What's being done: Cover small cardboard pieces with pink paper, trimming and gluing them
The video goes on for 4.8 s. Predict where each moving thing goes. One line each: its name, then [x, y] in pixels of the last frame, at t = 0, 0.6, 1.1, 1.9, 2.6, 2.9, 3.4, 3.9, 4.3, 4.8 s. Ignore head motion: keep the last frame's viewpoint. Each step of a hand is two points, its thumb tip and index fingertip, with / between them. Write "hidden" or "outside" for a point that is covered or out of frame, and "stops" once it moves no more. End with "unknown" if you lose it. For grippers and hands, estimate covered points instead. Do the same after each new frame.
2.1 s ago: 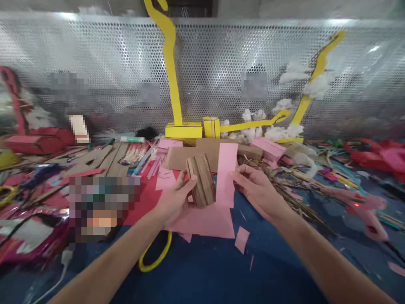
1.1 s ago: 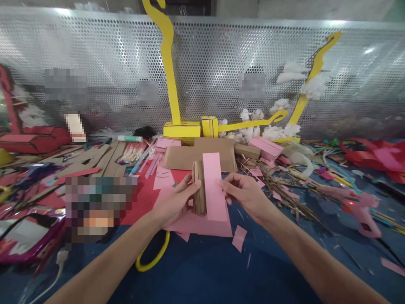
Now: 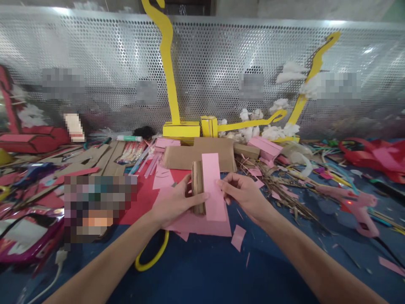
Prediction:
brown cardboard block: [200, 187] [200, 188] [199, 188] [206, 204] [206, 204] [206, 203] [203, 197] [190, 176] [187, 174] [187, 173]
pink paper strip: [213, 187] [213, 187] [213, 188] [219, 211] [219, 212] [219, 211] [215, 202] [203, 174] [198, 169] [198, 168]
left hand: [208, 194]/[202, 175] [209, 194]/[203, 175] [209, 192]/[204, 176] [215, 216]/[214, 189] [214, 216]/[214, 187] [212, 216]/[212, 185] [209, 198]/[207, 180] [198, 177]/[193, 170] [196, 173]/[190, 163] [195, 173]/[189, 163]
right hand: [216, 183]/[224, 191] [216, 183]/[225, 191] [216, 182]/[226, 193] [229, 170]/[228, 176] [229, 171]/[226, 176] [227, 172]/[225, 177] [240, 161]/[236, 161] [215, 189]/[222, 203] [209, 191]/[216, 204] [207, 191]/[215, 203]

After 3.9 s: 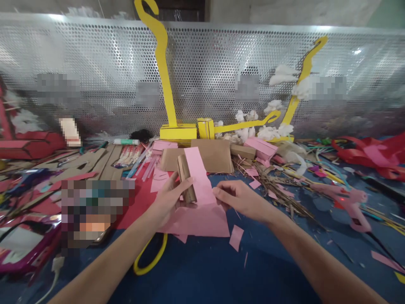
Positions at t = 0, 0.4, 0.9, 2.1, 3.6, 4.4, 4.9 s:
brown cardboard block: [187, 178] [184, 176] [183, 175] [197, 190] [201, 202] stops
pink paper strip: [200, 176] [195, 171] [195, 170] [209, 180] [201, 189] stops
left hand: [195, 178]/[190, 172] [193, 175]/[187, 165] [192, 175]/[186, 165] [175, 173]/[166, 197] [184, 187]/[175, 196] [180, 190]/[173, 203] [181, 196]/[174, 201]
right hand: [212, 191]/[219, 204] [205, 192]/[213, 205] [204, 193]/[212, 204] [217, 180]/[220, 184] [221, 192]/[229, 197] [223, 192]/[229, 199] [221, 195]/[231, 198]

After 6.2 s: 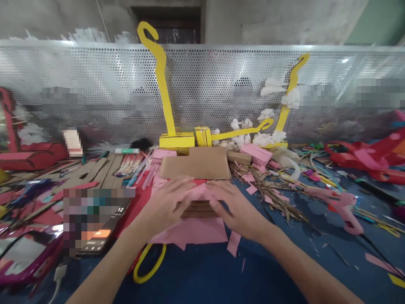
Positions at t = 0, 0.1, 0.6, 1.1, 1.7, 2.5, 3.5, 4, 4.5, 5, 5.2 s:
brown cardboard block: [199, 209] [199, 209] [199, 209] [199, 209] [198, 199] [185, 201] [194, 201] [199, 213] [191, 199] [185, 192] [190, 197]
pink paper strip: [199, 193] [199, 194] [199, 195] [199, 195] [198, 187] [197, 202] [206, 200] [213, 214] [204, 196] [197, 188] [202, 196]
metal craft knife: hidden hidden hidden [228, 194] [233, 176] [226, 183] [216, 191] [224, 182] [216, 191] [214, 195] [216, 191]
left hand: [191, 196]/[196, 186] [199, 207]/[205, 194] [179, 188]/[172, 200] [181, 215]/[176, 198] [186, 202]/[185, 180] [184, 185]/[186, 178] [189, 185]/[190, 176] [197, 194]/[200, 183] [187, 183]/[186, 173] [180, 178]/[178, 169] [187, 182]/[186, 170]
right hand: [212, 201]/[205, 189] [203, 218]/[196, 195] [221, 192]/[218, 191] [234, 196]/[237, 201] [232, 176]/[228, 181] [227, 179]/[226, 186] [218, 188]/[220, 196] [227, 179]/[226, 185] [219, 186]/[221, 196] [216, 190]/[217, 199] [218, 188]/[219, 198]

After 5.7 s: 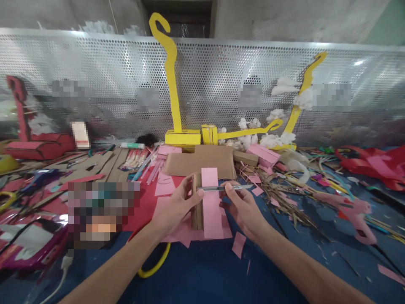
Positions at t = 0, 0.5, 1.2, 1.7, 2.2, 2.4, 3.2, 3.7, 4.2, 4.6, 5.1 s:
brown cardboard block: [198, 202] [190, 205] [189, 206] [187, 208] [189, 207] [188, 205] [190, 195] [192, 192] [189, 184] [188, 182] [186, 180]
pink paper strip: [211, 202] [203, 207] [202, 209] [198, 213] [202, 209] [201, 207] [201, 195] [205, 194] [202, 184] [201, 181] [198, 178]
metal craft knife: [226, 187] [219, 193] [220, 193] [219, 195] [217, 194] stops
left hand: [204, 190]/[202, 176] [203, 188]/[200, 180] [205, 189]/[201, 184] [205, 191]/[192, 197] [205, 193]/[201, 179] [205, 193]/[198, 178] [207, 196]/[196, 177] [201, 189]/[196, 175] [204, 190]/[195, 177] [204, 190]/[194, 174] [204, 191]/[192, 178]
right hand: [228, 184]/[223, 188] [222, 192]/[217, 205] [222, 191]/[220, 209] [222, 194]/[218, 209] [219, 192]/[219, 208] [217, 194]/[220, 210] [216, 195]/[217, 209] [221, 191]/[220, 206] [219, 193]/[220, 206] stops

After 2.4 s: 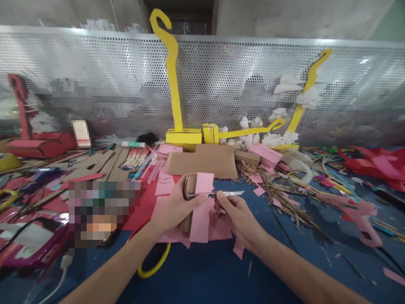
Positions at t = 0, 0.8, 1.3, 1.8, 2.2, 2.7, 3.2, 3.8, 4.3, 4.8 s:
brown cardboard block: [189, 205] [190, 195] [192, 192] [189, 183] [188, 182] [186, 179] [187, 182] [187, 179] [189, 182] [190, 186]
pink paper strip: [202, 207] [202, 195] [205, 194] [202, 183] [201, 180] [198, 178] [200, 185] [201, 180] [203, 182] [204, 191]

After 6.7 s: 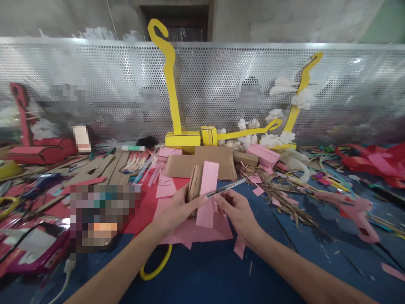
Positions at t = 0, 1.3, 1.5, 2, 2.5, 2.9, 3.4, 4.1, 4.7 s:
brown cardboard block: [194, 190] [197, 198] [196, 197] [199, 202] [200, 202] [191, 188] [193, 190] [183, 186] [187, 181]
pink paper strip: [208, 193] [210, 201] [208, 199] [212, 207] [212, 207] [203, 188] [205, 191] [196, 187] [202, 179]
metal craft knife: [222, 189] [221, 189] [217, 184] [214, 196] [213, 199] [213, 183] [236, 180] [229, 184] [213, 186]
left hand: [208, 196]/[202, 189] [209, 197]/[204, 200] [206, 193]/[201, 197] [212, 201]/[209, 203] [213, 201]/[209, 202] [203, 188]/[197, 185] [206, 193]/[201, 188] [199, 185]/[189, 170] [197, 189]/[188, 167]
right hand: [215, 194]/[217, 201] [229, 191]/[228, 198] [237, 183]/[236, 190] [214, 203]/[211, 203] [220, 197]/[217, 201] [223, 187]/[224, 190] [236, 178]/[233, 182] [229, 188]/[221, 179] [226, 203]/[215, 186]

